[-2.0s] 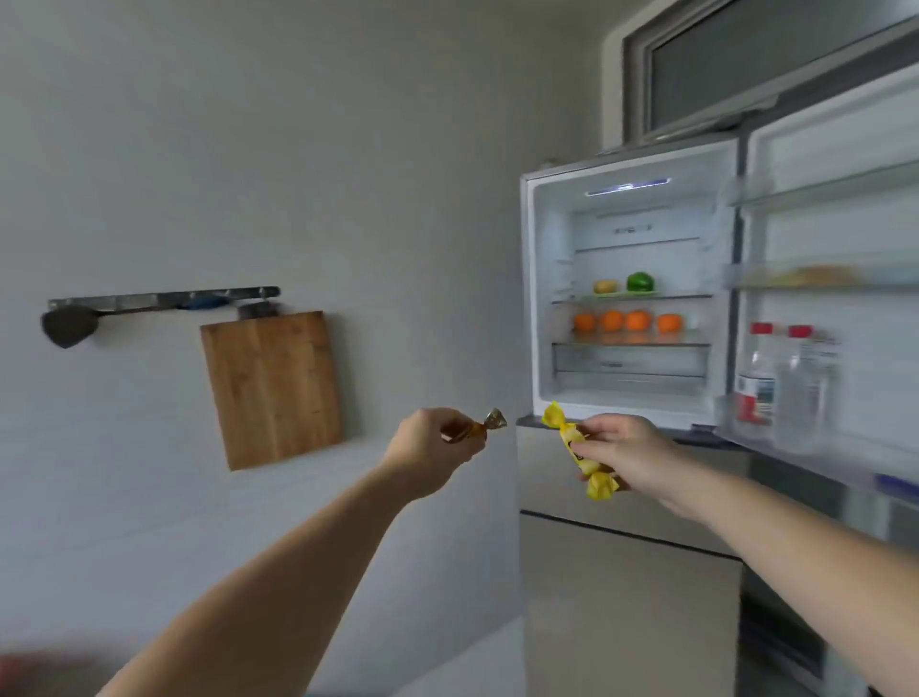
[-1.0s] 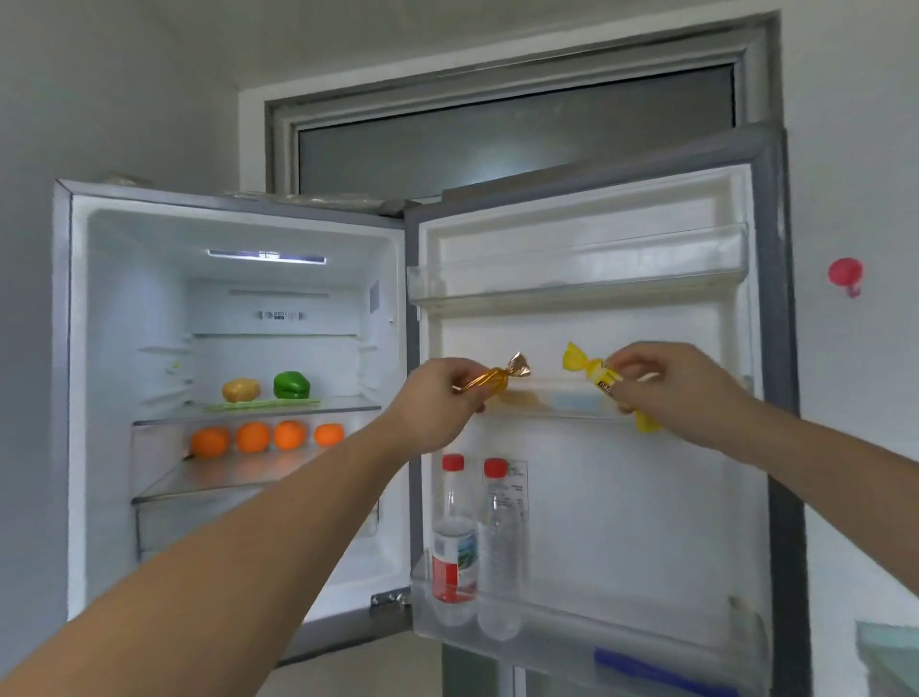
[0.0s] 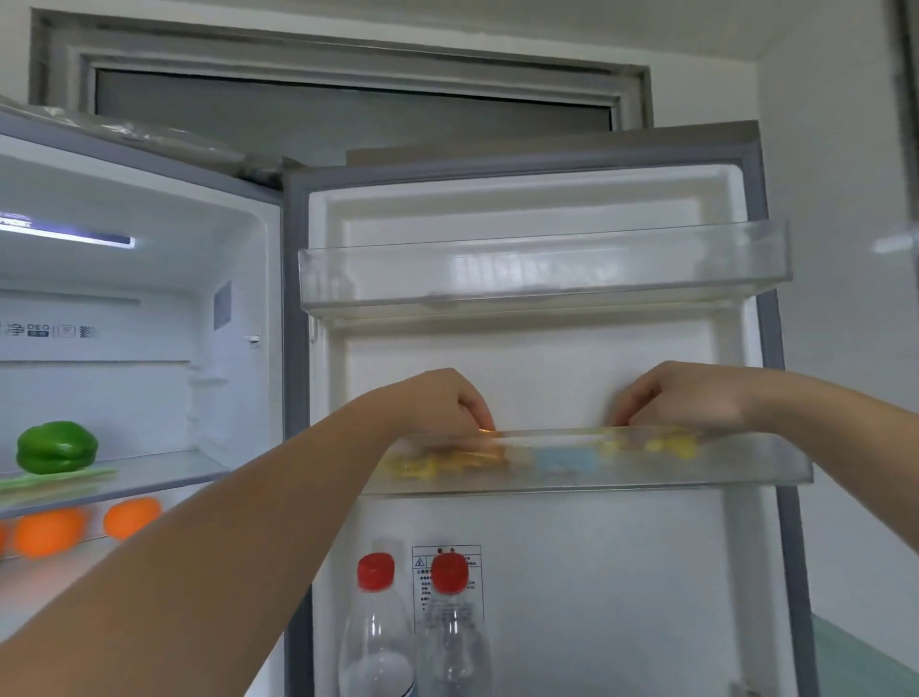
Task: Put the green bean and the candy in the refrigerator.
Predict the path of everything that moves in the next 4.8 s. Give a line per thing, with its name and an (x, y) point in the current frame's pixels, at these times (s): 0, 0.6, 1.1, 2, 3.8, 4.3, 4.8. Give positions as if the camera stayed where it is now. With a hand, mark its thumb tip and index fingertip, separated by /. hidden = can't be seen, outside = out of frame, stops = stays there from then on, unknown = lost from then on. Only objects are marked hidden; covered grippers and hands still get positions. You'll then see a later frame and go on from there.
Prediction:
left hand: (486, 429)/(493, 433) (482, 400)/(490, 413) (513, 407)/(526, 395) unknown
right hand: (629, 442)/(621, 448) (631, 415)/(649, 418) (666, 419)/(658, 382) unknown

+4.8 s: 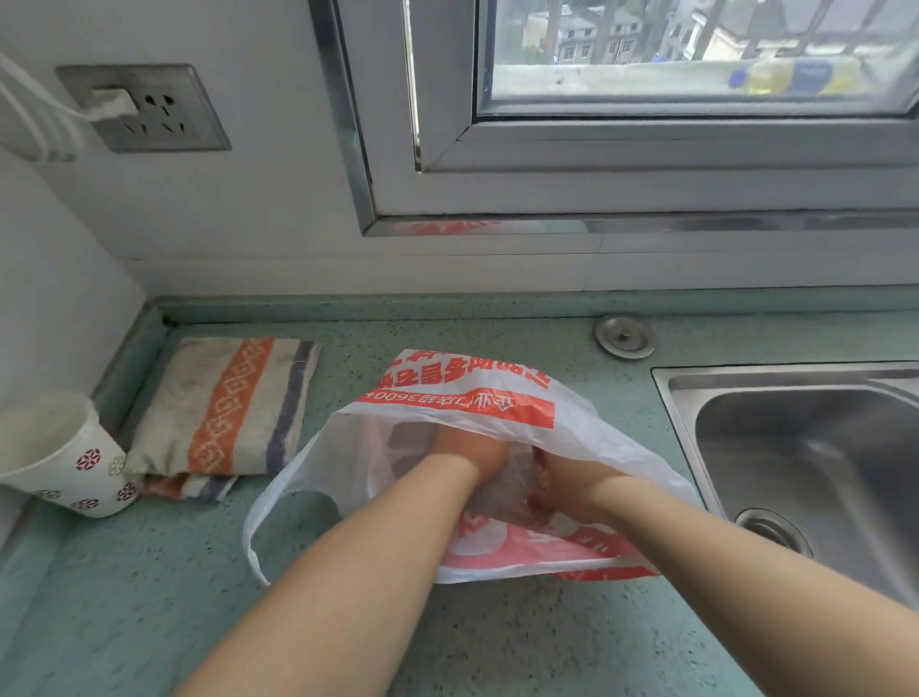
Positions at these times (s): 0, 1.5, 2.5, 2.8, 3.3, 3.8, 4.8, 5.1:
left hand: (505, 429)/(499, 409) (639, 395)/(632, 393) unknown
right hand: (526, 488)/(522, 471) outside unknown

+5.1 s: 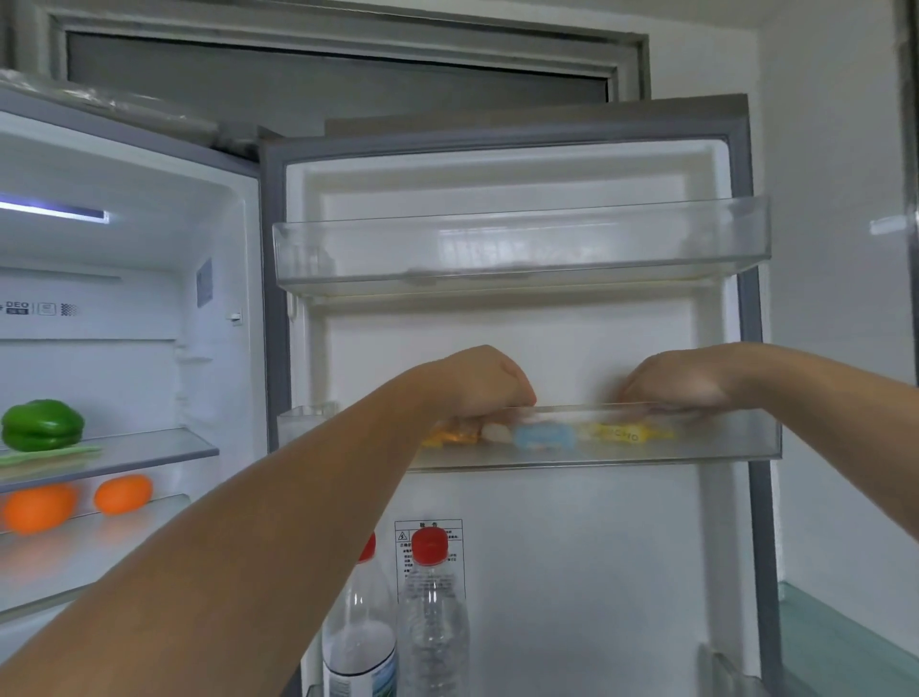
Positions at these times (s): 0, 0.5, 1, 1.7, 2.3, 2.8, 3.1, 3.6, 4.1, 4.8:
refrigerator door: (520, 453) (520, 453) (520, 453) (520, 453) (520, 453) (520, 453) (520, 453) (531, 452) (531, 493) (86, 567)
left hand: (522, 399)/(517, 413) (498, 364)/(510, 382) (414, 526)/(411, 443) unknown
right hand: (626, 411)/(641, 425) (613, 357)/(633, 389) (557, 441)/(541, 411) unknown

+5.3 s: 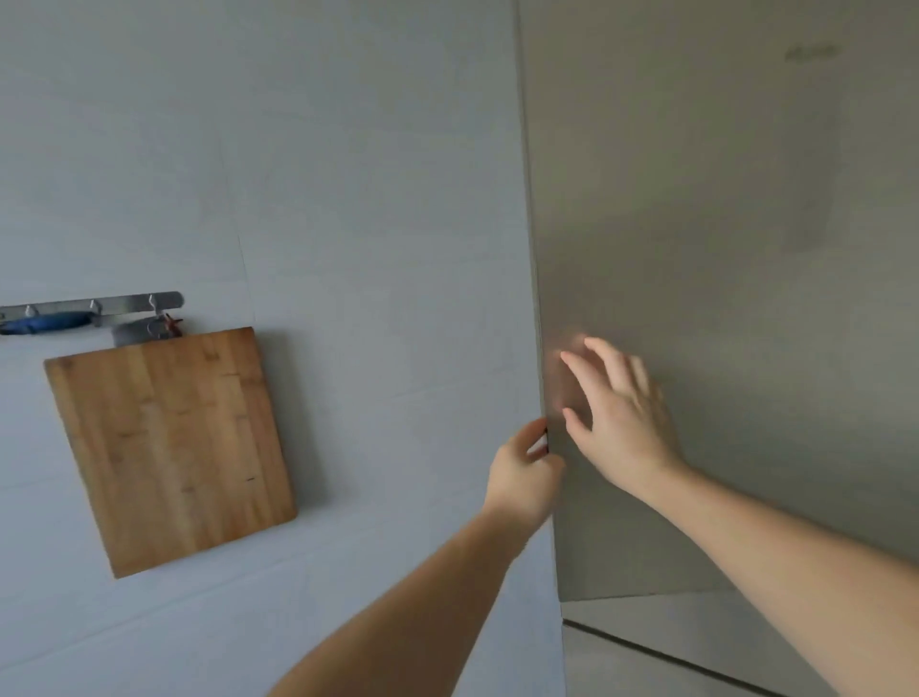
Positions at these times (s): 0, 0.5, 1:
refrigerator door: (761, 244) (711, 288) (709, 286)
left hand: (548, 467)/(563, 420) (559, 392)/(552, 372) (553, 385)/(557, 367)
right hand: (571, 415)/(569, 357) (589, 404)/(574, 356) (594, 398)/(579, 352)

